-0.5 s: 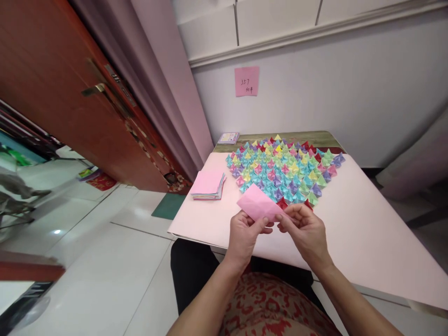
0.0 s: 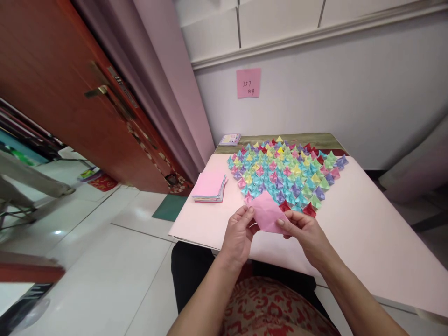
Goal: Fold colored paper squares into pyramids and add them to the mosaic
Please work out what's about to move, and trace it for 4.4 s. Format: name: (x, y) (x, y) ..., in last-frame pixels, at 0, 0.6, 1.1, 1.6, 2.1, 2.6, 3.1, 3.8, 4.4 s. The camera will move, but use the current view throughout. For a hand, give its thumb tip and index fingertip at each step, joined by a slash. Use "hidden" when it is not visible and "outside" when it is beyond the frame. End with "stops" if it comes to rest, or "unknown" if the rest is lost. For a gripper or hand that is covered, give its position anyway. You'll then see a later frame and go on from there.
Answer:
pink origami paper: (267, 212) (270, 218) (274, 217) (280, 225) (282, 229) (283, 227) (284, 226) (275, 221) (274, 222)
left hand: (258, 208)/(260, 208) (262, 211)/(261, 212) (276, 225)/(272, 222) (276, 226)/(272, 228) (273, 227)/(273, 226) (276, 228)/(274, 226) (277, 227)/(274, 227) (273, 227)/(274, 226) (270, 226)/(270, 226)
right hand: (277, 220)/(278, 226) (275, 224)/(276, 226) (274, 223)/(277, 209) (293, 205)/(282, 202) (303, 221)/(285, 220) (301, 215)/(288, 220) (302, 213)/(288, 217) (282, 234)/(277, 218) (280, 239)/(280, 236)

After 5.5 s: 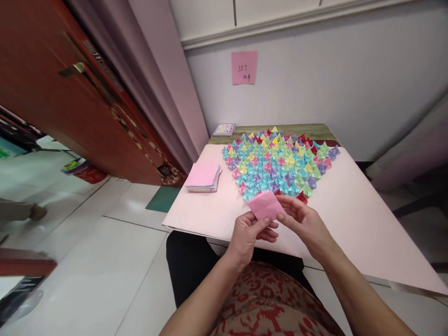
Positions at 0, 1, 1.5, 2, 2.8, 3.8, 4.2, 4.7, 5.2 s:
pink origami paper: (266, 205) (262, 201) (258, 200) (262, 204) (269, 209) (265, 210) (268, 220) (269, 213) (267, 209)
left hand: (271, 216)/(273, 218) (262, 207)/(265, 205) (257, 204)/(259, 206) (265, 211)/(261, 205) (268, 212)/(264, 212) (264, 215)/(268, 209) (267, 217)/(273, 221) (273, 218)/(272, 217) (266, 214)/(259, 203)
right hand: (277, 213)/(278, 199) (270, 210)/(265, 208) (263, 218)/(261, 211) (267, 209)/(271, 200) (267, 211)/(271, 217) (272, 214)/(268, 208) (269, 216)/(268, 221) (272, 212)/(269, 205) (273, 214)/(272, 212)

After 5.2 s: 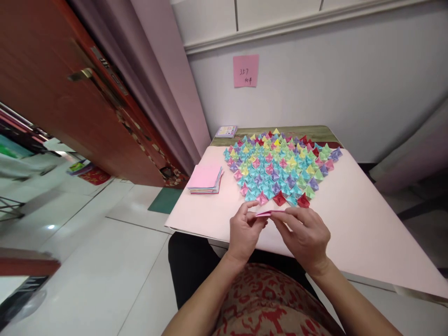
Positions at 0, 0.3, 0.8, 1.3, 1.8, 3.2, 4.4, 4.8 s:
pink origami paper: (269, 211) (270, 217) (275, 221) (269, 212) (263, 210) (265, 208) (262, 190) (266, 154)
left hand: (268, 215)/(261, 204) (268, 226)/(269, 202) (273, 228)/(274, 227) (266, 213)/(262, 206) (272, 214)/(269, 216) (266, 209)/(269, 218) (261, 194)/(260, 187) (271, 158)/(264, 152)
right hand: (275, 216)/(273, 214) (271, 222)/(269, 218) (278, 221)/(283, 227) (273, 216)/(273, 210) (269, 213)/(270, 214) (273, 215)/(273, 208) (266, 194)/(267, 180) (270, 158)/(270, 151)

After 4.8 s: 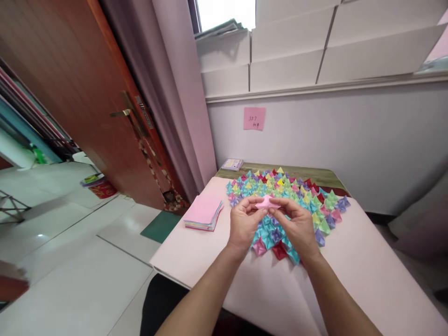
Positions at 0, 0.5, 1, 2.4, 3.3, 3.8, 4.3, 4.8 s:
pink origami paper: (267, 203) (279, 197) (275, 200) (274, 207) (271, 207) (270, 206) (279, 211) (275, 213)
left hand: (271, 210)/(265, 201) (283, 201)/(273, 195) (280, 203)/(271, 198) (278, 208)/(276, 209) (278, 208)/(270, 207) (270, 208)/(265, 202) (278, 209)/(278, 210) (280, 211)/(267, 204)
right hand: (271, 209)/(271, 200) (282, 202)/(284, 192) (281, 202)/(282, 199) (278, 208)/(275, 209) (278, 206)/(274, 202) (276, 208)/(273, 207) (281, 210)/(283, 219) (277, 212)/(275, 211)

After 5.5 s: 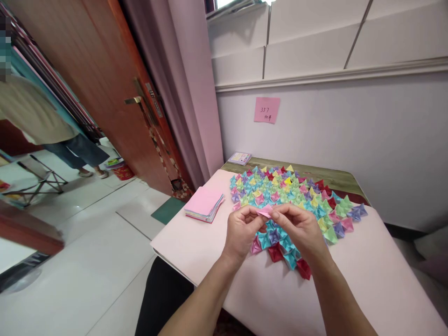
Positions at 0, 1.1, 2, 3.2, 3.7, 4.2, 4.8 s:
left hand: (272, 213)/(267, 218) (270, 214)/(269, 215) (270, 220)/(268, 210) (268, 213)/(266, 207) (267, 214)/(261, 202) (260, 207)/(257, 207) (260, 209)/(256, 206)
right hand: (272, 214)/(271, 218) (275, 216)/(270, 204) (278, 215)/(273, 213) (272, 213)/(274, 208) (268, 214)/(275, 209) (269, 213)/(272, 205) (268, 214)/(264, 213)

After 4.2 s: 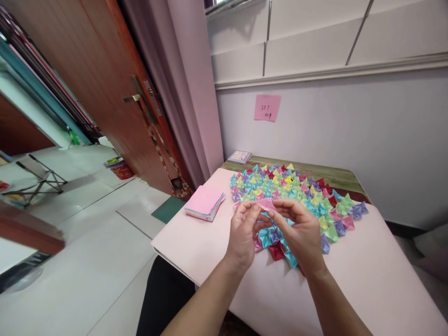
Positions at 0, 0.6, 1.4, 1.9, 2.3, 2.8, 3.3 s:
pink origami paper: (265, 205) (263, 211) (258, 216) (256, 216) (257, 216) (255, 215) (253, 217)
left hand: (261, 206)/(258, 206) (261, 207)/(257, 204) (252, 204)/(253, 207) (254, 205)/(255, 209) (255, 209)/(254, 208) (257, 216)/(256, 209) (253, 210)/(253, 214)
right hand: (270, 211)/(273, 204) (269, 213)/(264, 212) (272, 220)/(266, 217) (263, 223)/(264, 225) (263, 221)/(264, 225) (266, 219)/(265, 221) (261, 222)/(260, 225)

